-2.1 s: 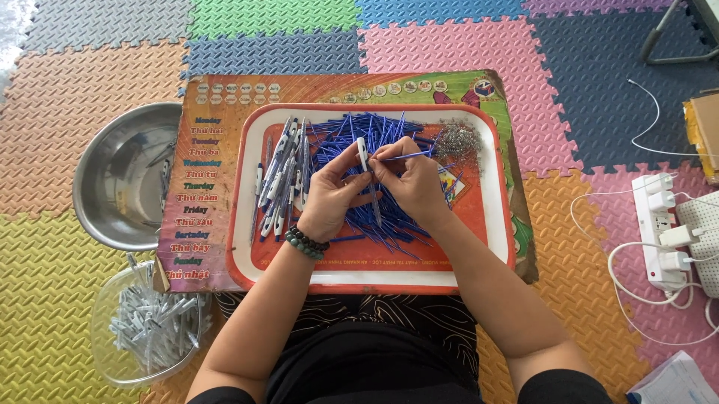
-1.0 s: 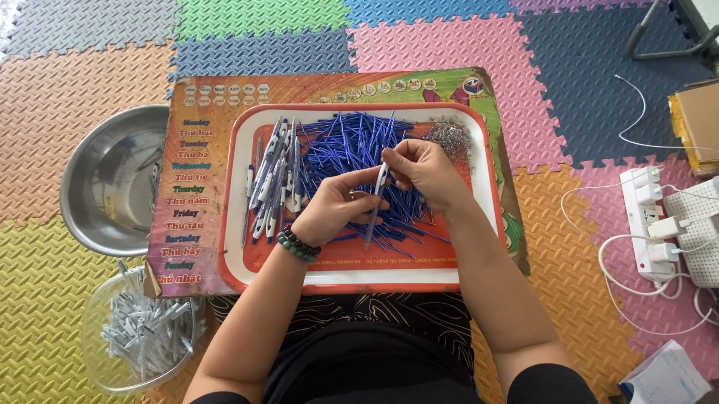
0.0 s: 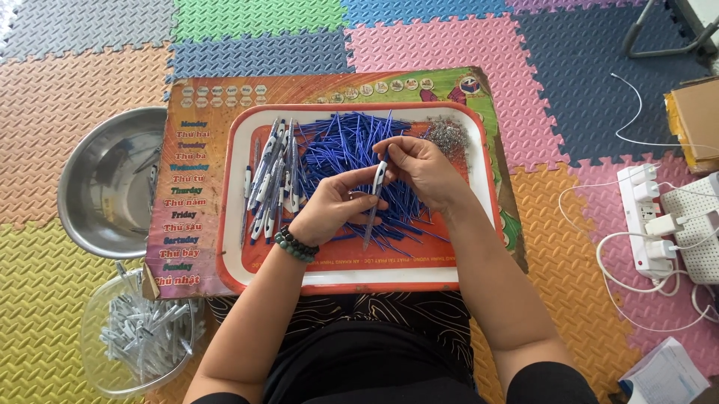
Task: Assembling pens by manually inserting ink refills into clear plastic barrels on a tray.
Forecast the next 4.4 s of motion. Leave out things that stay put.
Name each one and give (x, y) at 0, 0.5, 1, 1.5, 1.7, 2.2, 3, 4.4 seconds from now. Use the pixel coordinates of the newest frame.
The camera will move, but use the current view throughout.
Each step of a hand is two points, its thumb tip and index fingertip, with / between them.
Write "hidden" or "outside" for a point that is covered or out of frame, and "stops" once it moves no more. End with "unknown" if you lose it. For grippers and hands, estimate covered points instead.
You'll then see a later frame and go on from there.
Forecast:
clear pen barrel with white clip: (375, 202) (375, 203) (373, 202) (372, 204) (372, 205) (371, 206) (371, 211) (339, 199)
left hand: (374, 199)/(379, 165) (374, 201)/(379, 166) (373, 200)/(379, 166) (373, 200)/(378, 166) (373, 202)/(380, 170) (372, 201)/(378, 170) (372, 208)/(381, 178) (345, 171)/(355, 164)
right hand: (388, 142)/(378, 146) (386, 145)/(382, 150) (392, 139)/(389, 117) (387, 145)/(384, 127) (393, 141)/(389, 123) (386, 147)/(389, 125) (403, 136)/(406, 113) (384, 149)/(369, 147)

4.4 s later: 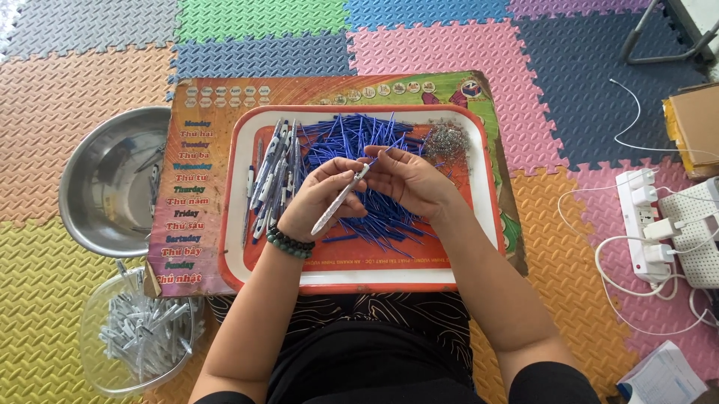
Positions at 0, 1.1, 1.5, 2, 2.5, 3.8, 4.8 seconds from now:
clear pen barrel with white clip: (340, 200) (363, 238) (350, 249) (352, 268) stops
clear pen barrel with white clip: hidden hidden hidden hidden (294, 163) (319, 137) (361, 182)
blue ink refill: (375, 160) (470, 114) (469, 111) (466, 109) (432, 127) (421, 132) (397, 147)
left hand: (347, 172)/(357, 165) (383, 236)/(385, 222) (369, 254)/(364, 243) (290, 177)/(290, 170) (304, 172)/(291, 168) (313, 129)/(329, 137) (356, 178)/(359, 146)
right hand: (385, 150)/(371, 148) (472, 110)/(458, 115) (460, 116)/(446, 127) (456, 112)/(444, 122) (412, 132)/(418, 138) (403, 135)/(404, 138) (368, 162)/(372, 158)

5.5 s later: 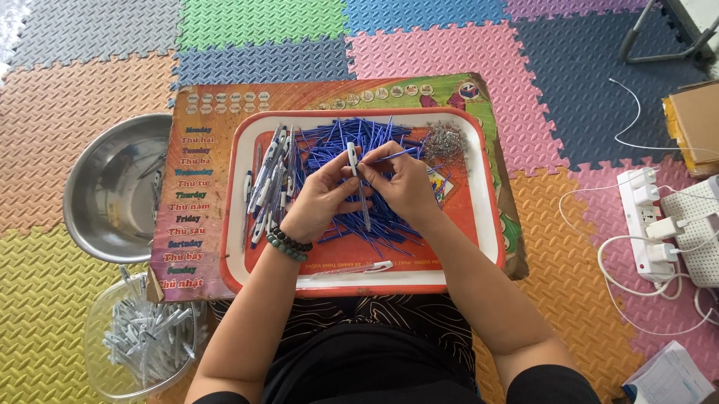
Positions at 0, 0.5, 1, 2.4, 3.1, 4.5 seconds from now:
clear pen barrel with white clip: (359, 185) (343, 180) (367, 205) (358, 212) (357, 209) (322, 196)
blue ink refill: (392, 156) (393, 137) hidden hidden hidden hidden
left hand: (354, 180)/(354, 148) (339, 171)/(338, 145) (367, 203)/(372, 176) (358, 205)/(366, 162) (357, 190)/(367, 170) (330, 174)/(344, 171)
right hand: (360, 168)/(366, 165) (373, 167)/(388, 119) (386, 149)/(384, 161) (391, 155)/(395, 143) (371, 160)/(363, 173) (397, 146)/(388, 150)

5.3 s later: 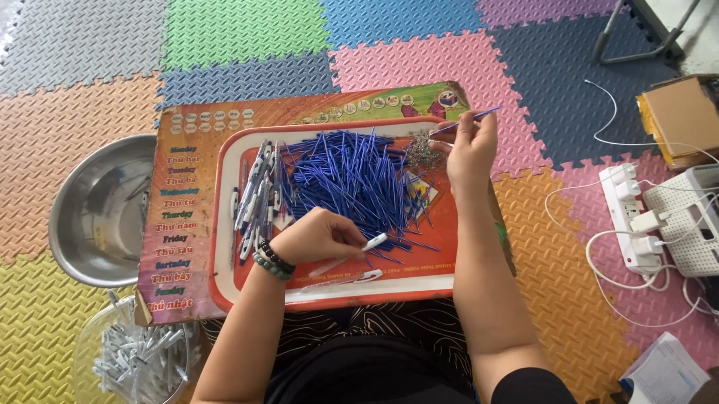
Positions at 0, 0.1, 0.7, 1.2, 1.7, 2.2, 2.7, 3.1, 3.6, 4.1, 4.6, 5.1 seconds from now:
clear pen barrel with white clip: (348, 255) (345, 258) (346, 273) stops
clear pen barrel with white clip: hidden hidden hidden hidden (283, 171) (302, 140) (326, 186) (335, 204) (340, 199) (341, 196) stops
blue ink refill: (465, 121) (464, 121) (461, 115) (396, 133) (394, 137) (405, 131) (396, 149) (374, 164) (380, 159) (377, 166) (366, 187) (375, 167)
left hand: (360, 259)/(363, 245) (358, 261)/(361, 249) (290, 167)/(290, 158) (262, 173)/(260, 170) (286, 179)/(277, 176) (292, 169)/(297, 147) (305, 167)/(304, 153) (325, 180)/(329, 167) (337, 192)/(336, 162) (336, 188)/(332, 158) stops
right hand: (474, 114)/(470, 114) (470, 115)/(467, 116) (461, 112)/(451, 120) (392, 136)/(386, 148) (393, 138)/(386, 151) (387, 144)/(391, 141) (366, 157)/(374, 155) (338, 183)/(349, 175) (346, 175)/(357, 167) (341, 179)/(350, 173) (337, 183)/(338, 181) (339, 176)/(348, 173)

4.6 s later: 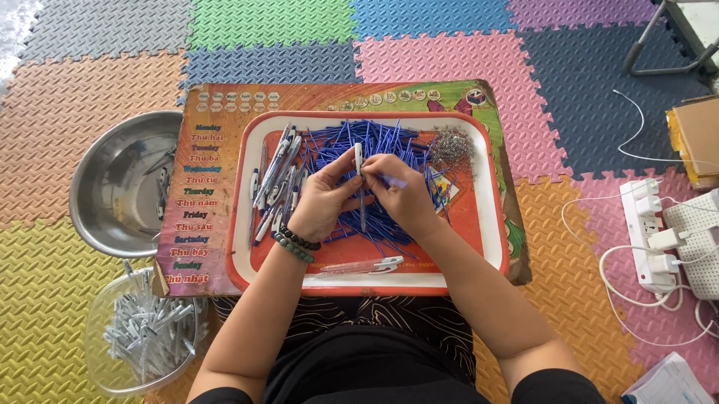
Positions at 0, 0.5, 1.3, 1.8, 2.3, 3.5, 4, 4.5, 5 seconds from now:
clear pen barrel with white clip: (361, 186) (358, 185) (353, 186) (370, 202) (371, 206) (371, 209) (368, 208) (366, 213) (341, 189)
blue ink refill: (390, 180) (401, 161) (408, 152) hidden hidden hidden hidden hidden hidden
left hand: (358, 179)/(353, 147) (355, 177)/(354, 147) (353, 177)/(348, 147) (371, 195)/(376, 168) (371, 200)/(381, 175) (371, 204)/(380, 179) (371, 202)/(380, 179) (369, 203)/(374, 165) (344, 175)/(357, 175)
right hand: (361, 174)/(362, 172) (363, 167)/(372, 164) (377, 169)/(386, 139) (388, 149)/(391, 163) (395, 153)/(390, 155) (394, 150)/(393, 157) (392, 155)/(388, 155) (409, 144)/(406, 136) (376, 162)/(358, 163)

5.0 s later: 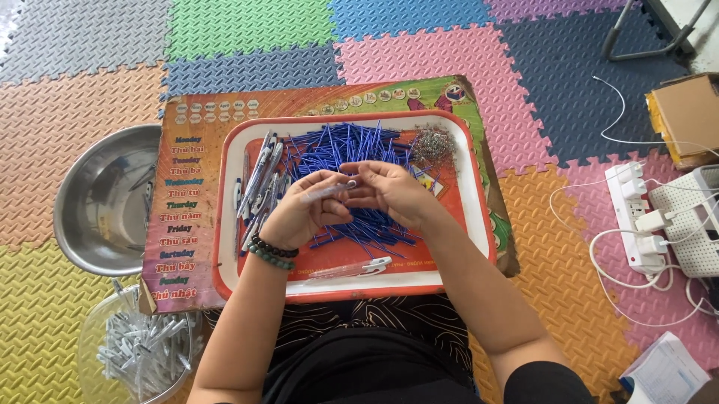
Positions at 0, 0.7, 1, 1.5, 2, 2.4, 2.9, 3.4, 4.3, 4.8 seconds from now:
clear pen barrel with white clip: (328, 192) (315, 198) (338, 222) (347, 256) stops
clear pen barrel with white clip: hidden hidden hidden hidden (257, 170) (278, 161) (347, 186) (349, 187) (347, 187) (356, 202)
blue ink refill: hidden hidden (422, 132) (456, 122) (457, 117) (429, 120) (389, 150) (384, 156) (387, 165) hidden
left hand: (330, 178)/(344, 177) (321, 177)/(335, 173) (344, 210)/(354, 182) (363, 255)/(366, 239) (261, 178)/(254, 169) (300, 165)/(275, 134) (344, 184)/(338, 150) (347, 184)/(339, 151) (345, 182)/(338, 150) (355, 201)/(358, 168)
right hand: (361, 163)/(344, 166) (373, 154)/(356, 154) (425, 123)/(418, 129) (446, 118)/(451, 128) (459, 113)/(450, 119) (411, 129)/(411, 127) (361, 162)/(368, 156) (352, 167)/(361, 162) (350, 165)/(356, 155) (377, 143)/(375, 158)

